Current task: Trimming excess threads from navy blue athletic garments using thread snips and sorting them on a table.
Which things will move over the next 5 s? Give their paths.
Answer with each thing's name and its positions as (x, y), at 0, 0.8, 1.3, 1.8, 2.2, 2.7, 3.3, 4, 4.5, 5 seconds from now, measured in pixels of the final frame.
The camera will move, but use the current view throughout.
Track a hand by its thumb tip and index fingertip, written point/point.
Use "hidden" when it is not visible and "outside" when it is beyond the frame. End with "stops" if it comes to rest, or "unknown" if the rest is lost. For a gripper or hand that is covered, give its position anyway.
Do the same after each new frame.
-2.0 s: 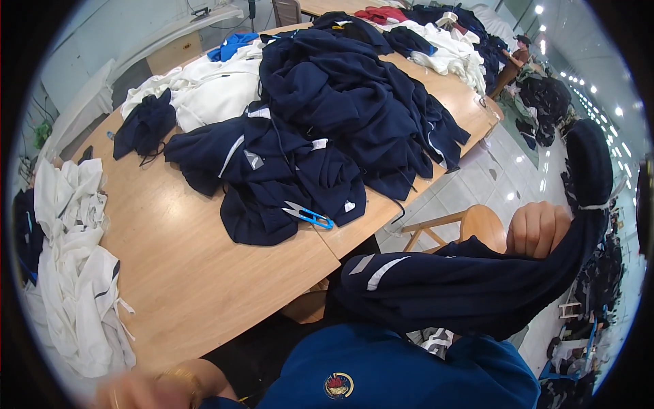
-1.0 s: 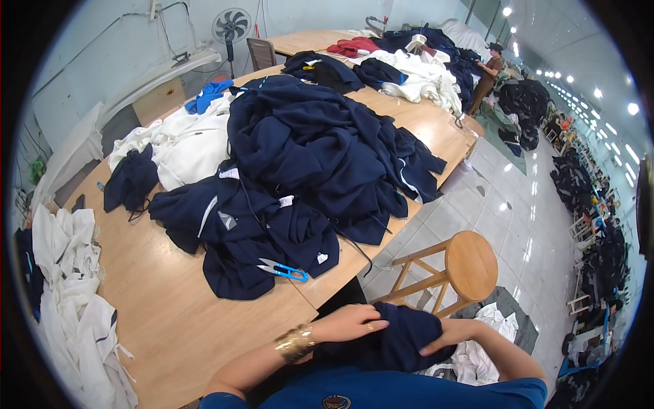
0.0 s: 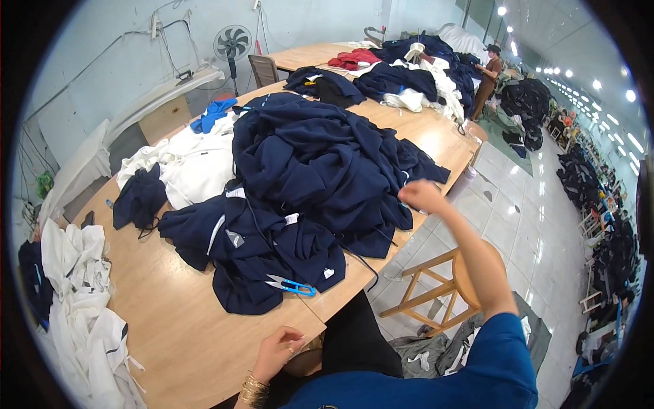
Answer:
blue thread snips: (292, 286) (292, 286) (292, 286) (292, 286) (296, 287) (332, 296) (352, 296) (356, 267) (365, 267) (361, 267)
left hand: (301, 342)/(301, 337) (277, 337)/(272, 327) (277, 335)/(271, 325) (276, 336)/(270, 327) (276, 335)/(271, 326) (265, 293)/(247, 277) (228, 310)/(221, 297) (248, 302)/(234, 288) stops
right hand: (397, 195)/(400, 195) (350, 268)/(349, 252) (350, 268)/(347, 251) (334, 285)/(329, 269) (309, 295)/(304, 284) (330, 308)/(327, 301) (342, 299)/(336, 307) (347, 260)/(343, 264) (353, 260)/(351, 270) (353, 261)/(352, 270)

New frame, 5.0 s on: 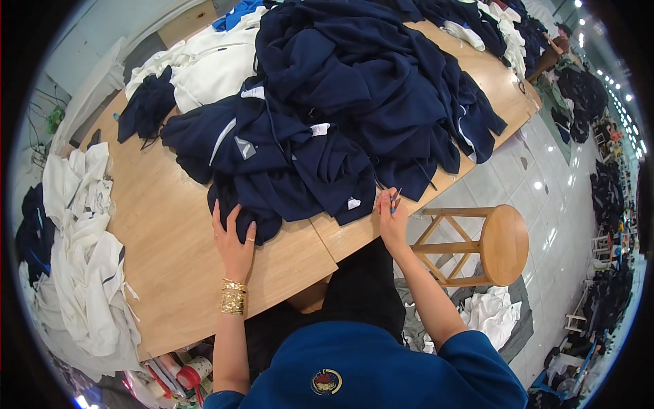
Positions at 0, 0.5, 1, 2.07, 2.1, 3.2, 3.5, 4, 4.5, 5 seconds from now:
blue thread snips: (393, 202) (394, 202) (403, 200) (338, 136) (350, 141) (250, 192) (236, 248) (289, 246) (334, 210) (329, 213)
navy athletic garment with gray logo: (239, 168) (239, 168) (237, 167) (226, 263) (232, 261) (264, 252) (260, 254) (253, 245) stops
left hand: (253, 223)/(239, 206) (251, 223)/(236, 207) (215, 138)/(190, 124) (114, 227)/(118, 214) (128, 241)/(130, 228) (231, 234)/(241, 212) (233, 233)/(234, 215) (221, 252)/(216, 231) (220, 250)/(227, 239) (220, 248)/(223, 240)
right hand: (385, 192)/(380, 202) (387, 190)/(381, 201) (394, 186)/(386, 197) (306, 142)/(302, 136) (322, 147)/(317, 142) (265, 202)/(268, 191) (246, 255)/(249, 241) (296, 253)/(301, 243) (336, 212)/(341, 204) (332, 216)/(337, 208)

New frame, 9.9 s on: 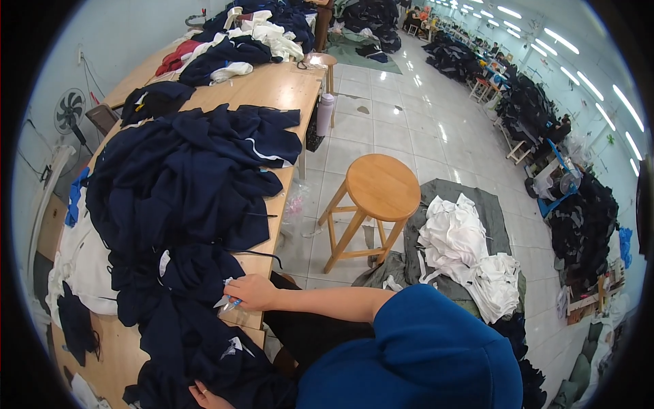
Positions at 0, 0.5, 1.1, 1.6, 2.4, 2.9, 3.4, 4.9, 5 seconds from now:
blue thread snips: (230, 303) (229, 303) (228, 303) (229, 304) (231, 305) (230, 304) (230, 304) (253, 274) (250, 273)
left hand: (196, 382)/(196, 381) (197, 382)/(196, 381) (196, 382)/(195, 381) (196, 381)/(194, 380) (196, 381)/(193, 379) (195, 380)/(194, 379) (195, 380)/(194, 380) (217, 393)/(209, 387) (221, 392)/(209, 387)
right hand: (236, 303)/(232, 295) (234, 303)/(230, 294) (233, 302)/(230, 295) (234, 303)/(231, 295) (235, 302)/(232, 295) (234, 301)/(232, 295) (234, 301)/(230, 295) (242, 284)/(240, 285) (242, 291)/(241, 290)

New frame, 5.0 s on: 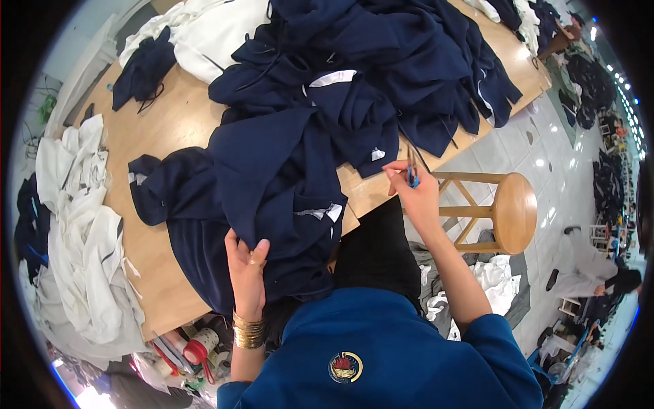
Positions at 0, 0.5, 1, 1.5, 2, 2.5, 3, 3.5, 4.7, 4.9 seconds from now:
blue thread snips: (412, 169) (369, 172) (377, 200) (341, 234) (332, 235) (333, 237) (334, 237) (335, 238) (366, 204) (388, 193)
navy athletic garment with gray logo: (253, 204) (255, 211) (247, 213) (229, 221) (225, 224) (226, 223) (226, 223) (228, 222) (234, 220) (236, 218)
left hand: (260, 239)/(248, 222) (268, 229)/(246, 209) (305, 218)/(304, 215) (290, 246)/(271, 230) (293, 253)/(270, 235) (296, 252)/(272, 234) (294, 249)/(271, 233) (296, 248)/(272, 230) (312, 255)/(302, 238) (291, 260)/(295, 256)
right hand: (387, 173)/(384, 171) (345, 181)/(345, 184) (344, 215)/(354, 216) (336, 250)/(341, 221) (326, 251)/(335, 225) (326, 252)/(337, 229) (328, 251)/(339, 228) (330, 251)/(340, 228) (349, 220)/(364, 198) (366, 198)/(373, 182)

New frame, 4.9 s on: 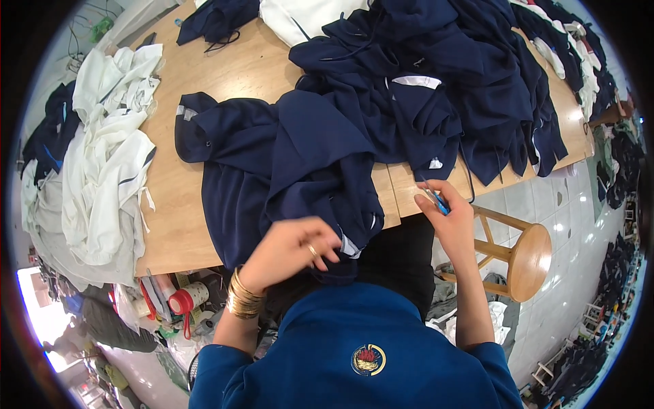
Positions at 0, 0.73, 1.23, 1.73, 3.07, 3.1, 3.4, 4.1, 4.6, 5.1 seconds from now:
blue thread snips: (436, 200) (411, 200) (414, 202) (424, 213) (366, 201) (366, 201) (365, 200) (366, 198) (383, 190) (367, 201)
navy athletic garment with gray logo: (286, 179) (279, 180) (279, 181) (277, 180) (264, 185) stops
left hand: (329, 236)/(332, 234) (297, 176)/(287, 145) (296, 162)/(309, 158) (283, 156)/(305, 156) (311, 203)/(322, 197) (311, 203)/(323, 197) (312, 205)/(329, 197) (317, 204)/(332, 192) (296, 198)/(318, 192) (299, 204)/(319, 199)
right hand: (416, 198)/(425, 186) (400, 202)/(403, 188) (408, 208)/(403, 190) (411, 209)/(412, 201) (354, 214)/(375, 192) (354, 213)/(375, 192) (354, 212)/(374, 192) (354, 206)/(375, 190) (368, 200)/(388, 185) (357, 210)/(376, 192)

